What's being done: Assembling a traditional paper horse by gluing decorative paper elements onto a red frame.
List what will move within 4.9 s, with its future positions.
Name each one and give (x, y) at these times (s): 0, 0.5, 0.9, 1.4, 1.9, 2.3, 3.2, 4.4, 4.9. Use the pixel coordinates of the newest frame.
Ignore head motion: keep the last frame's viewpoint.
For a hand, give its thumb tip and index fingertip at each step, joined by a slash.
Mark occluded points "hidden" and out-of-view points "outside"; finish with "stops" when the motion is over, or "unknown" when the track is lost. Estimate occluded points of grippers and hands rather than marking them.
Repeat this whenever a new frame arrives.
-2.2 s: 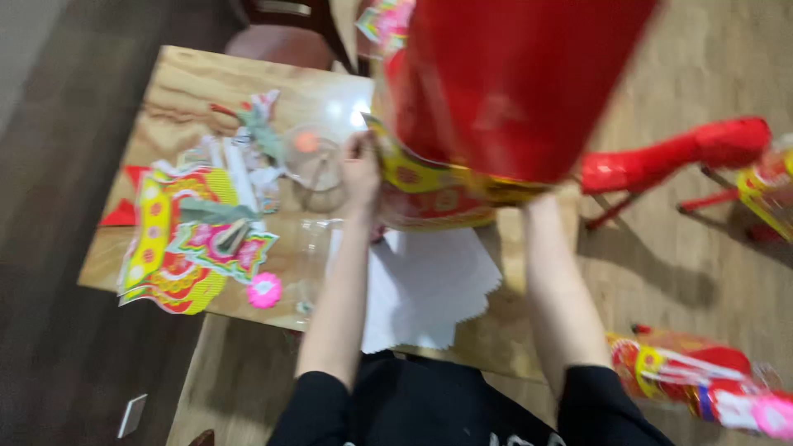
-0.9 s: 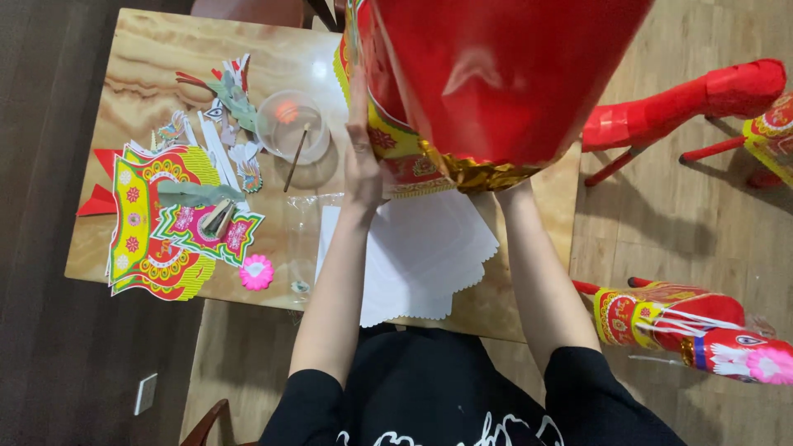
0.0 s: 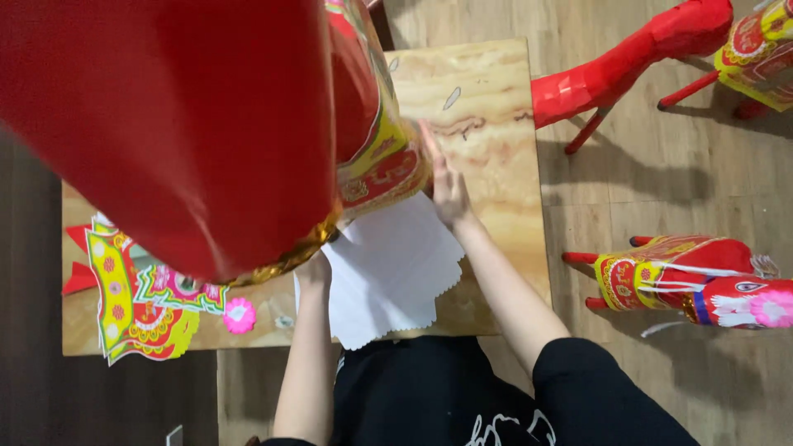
large red paper horse: (316, 105) (312, 105) (305, 106) (310, 105) (295, 104) (291, 108) (354, 107) (345, 61) (390, 118)
left hand: (313, 216)/(309, 205) (308, 201)/(297, 190) (308, 185)/(288, 173) (317, 151)/(287, 139) (342, 112)/(270, 79) (333, 100)/(266, 70) (78, 9)/outside (184, 26)/outside (176, 38)/outside
right hand: (440, 151)/(421, 122) (439, 137)/(418, 115) (422, 90)/(385, 49) (431, 91)/(409, 54) (402, 117)/(383, 74) (407, 127)/(398, 85) (378, 173)/(339, 169) (333, 156)/(353, 20) (420, 342)/(405, 226)

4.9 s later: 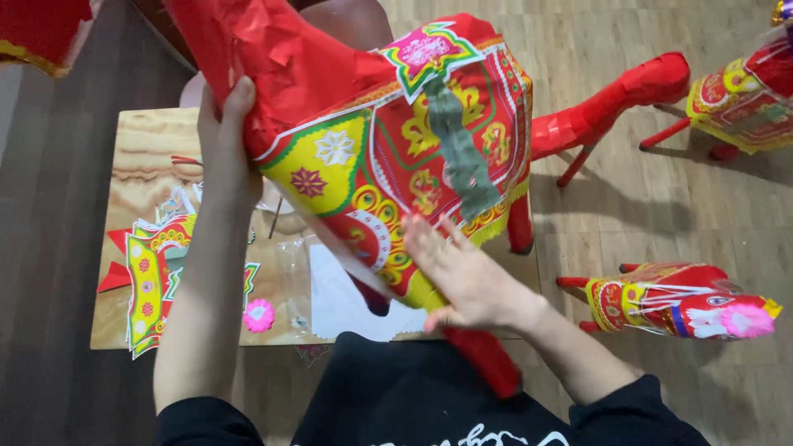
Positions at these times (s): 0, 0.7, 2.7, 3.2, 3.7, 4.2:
large red paper horse: (403, 155) (387, 146) hidden (373, 171) stops
wooden glue brush: hidden hidden (281, 219) (281, 219) (271, 228) (295, 245)
left hand: (245, 88)/(239, 62) (215, 78)/(218, 36) unknown
right hand: (421, 330)/(408, 230) (425, 351)/(415, 313) (465, 325)/(464, 317) (392, 276)/(392, 279) (299, 245)/(299, 239) (332, 279)/(336, 270)

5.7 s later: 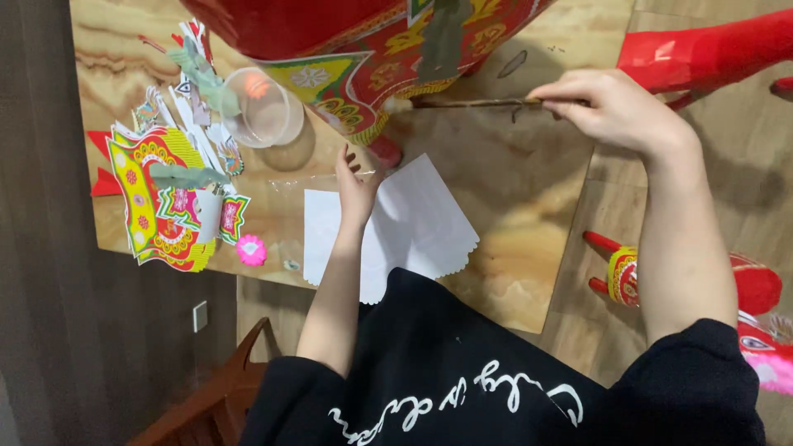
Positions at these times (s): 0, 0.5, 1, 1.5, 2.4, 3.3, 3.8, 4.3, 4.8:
wooden glue brush: (465, 103) (433, 87) (441, 105) (438, 108) (429, 74) (442, 53) (556, 62) (553, 131) (570, 150)
left hand: (382, 169)/(345, 144) (332, 142)/(324, 149) (348, 129)/(331, 135) (353, 120)/(331, 127) (356, 112)/(338, 122) (383, 119)/(360, 72) (385, 116)/(375, 67) (410, 124)/(430, 76) (404, 116)/(410, 66)
right hand: (555, 110)/(534, 97) (518, 81)/(498, 78) (512, 90)/(488, 87) (513, 100)/(496, 99) (516, 71)/(499, 64) (537, 62)/(515, 61) (633, 101)/(612, 94) (617, 168)/(596, 165) (618, 191)/(599, 187)

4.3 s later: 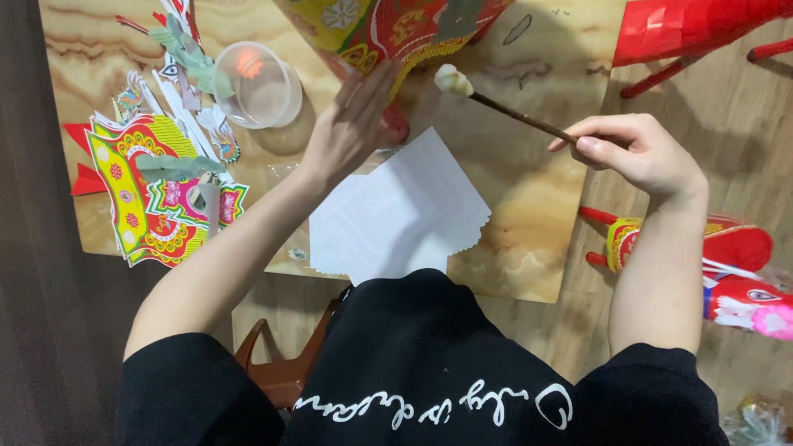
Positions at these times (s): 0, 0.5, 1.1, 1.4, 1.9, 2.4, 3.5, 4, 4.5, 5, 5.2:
large red paper horse: (390, 31) (390, 31) (390, 31) (390, 31) (390, 31) (382, 17) (482, 21) (472, 22) stops
wooden glue brush: (514, 114) (524, 132) (539, 131) (542, 129) (548, 132) (568, 164) (547, 231) (516, 210) (493, 211) (560, 211) (541, 196)
left hand: (375, 120)/(389, 69) (368, 111)/(367, 59) (335, 58)/(353, 8) (357, 116)/(363, 65) (339, 70)/(350, 23) (390, 121)/(384, 102) (562, 118)/(561, 103) (468, 188)/(475, 180) (425, 138)/(414, 100) (453, 120)/(436, 72) (453, 120)/(435, 73)
right hand: (581, 148)/(561, 147) (585, 171)/(566, 168) (594, 178)/(574, 176) (593, 179)/(574, 175) (596, 185)/(577, 181) (595, 225)/(579, 219) (568, 265)/(555, 262) (535, 247)/(523, 247) (497, 262)/(487, 256) (548, 273)/(541, 261) (535, 259)/(529, 248)

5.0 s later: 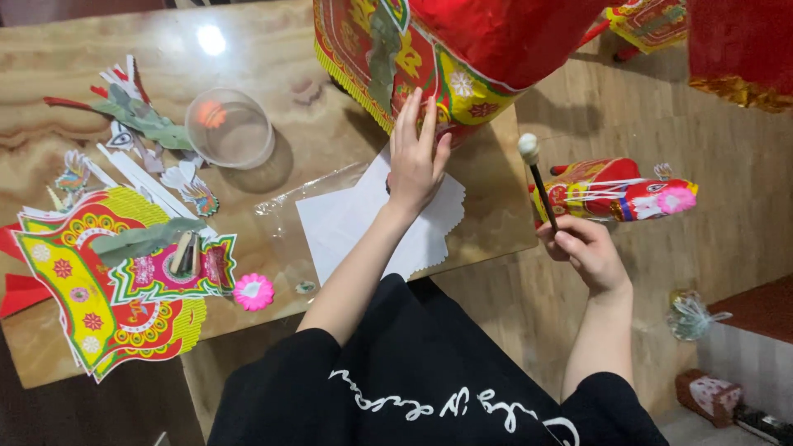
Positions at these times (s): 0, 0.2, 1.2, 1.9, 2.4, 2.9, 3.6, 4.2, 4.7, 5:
large red paper horse: (434, 56) (434, 56) (434, 56) (434, 56) (412, 83) (417, 26) outside (487, 39) (479, 36) (480, 37)
wooden glue brush: (541, 190) (521, 183) (403, 170) (218, 163) stops
left hand: (448, 135)/(433, 95) (447, 136)/(430, 97) (393, 161)/(387, 125) (325, 287)/(322, 280) (395, 193)/(376, 169) (346, 159)/(337, 143) (382, 147)/(375, 133) (396, 166)/(389, 156) (393, 169)/(391, 156) (376, 166)/(377, 150)
right hand: (559, 238)/(544, 234) (545, 231)/(531, 227) (454, 208)/(443, 206) (311, 226)/(306, 223) (443, 285)/(436, 287) (476, 241)/(470, 246) (505, 186)/(494, 185) (496, 74)/(563, 17) (495, 58)/(554, 13) (497, 70)/(547, 17)

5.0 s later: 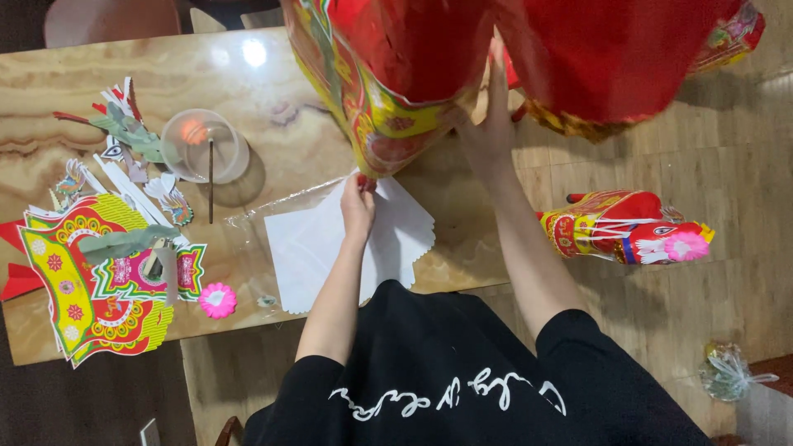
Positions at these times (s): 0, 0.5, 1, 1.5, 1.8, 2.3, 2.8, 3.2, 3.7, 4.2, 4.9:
large red paper horse: (396, 74) (404, 75) (404, 77) (369, 122) (353, 196) (353, 196) (353, 196) (358, 141) (355, 158) (381, 162) (417, 113)
left hand: (366, 190)/(366, 175) (367, 183)/(358, 173) (361, 185)/(352, 164) (390, 198)/(372, 163) (374, 307)/(380, 283) (319, 302)/(326, 292) (317, 235)/(316, 215) (329, 208)/(323, 181) (334, 200)/(330, 193) (324, 195)/(322, 190) (332, 201)/(318, 174)
right hand: (448, 101)/(500, 48) (453, 165)/(443, 167) (461, 225)/(453, 228) (451, 317)/(445, 315) (399, 344)/(397, 351) outside (402, 431)/(403, 422) (374, 432)/(369, 430) (386, 392)/(382, 385) (408, 400)/(401, 395) (420, 382)/(412, 380)

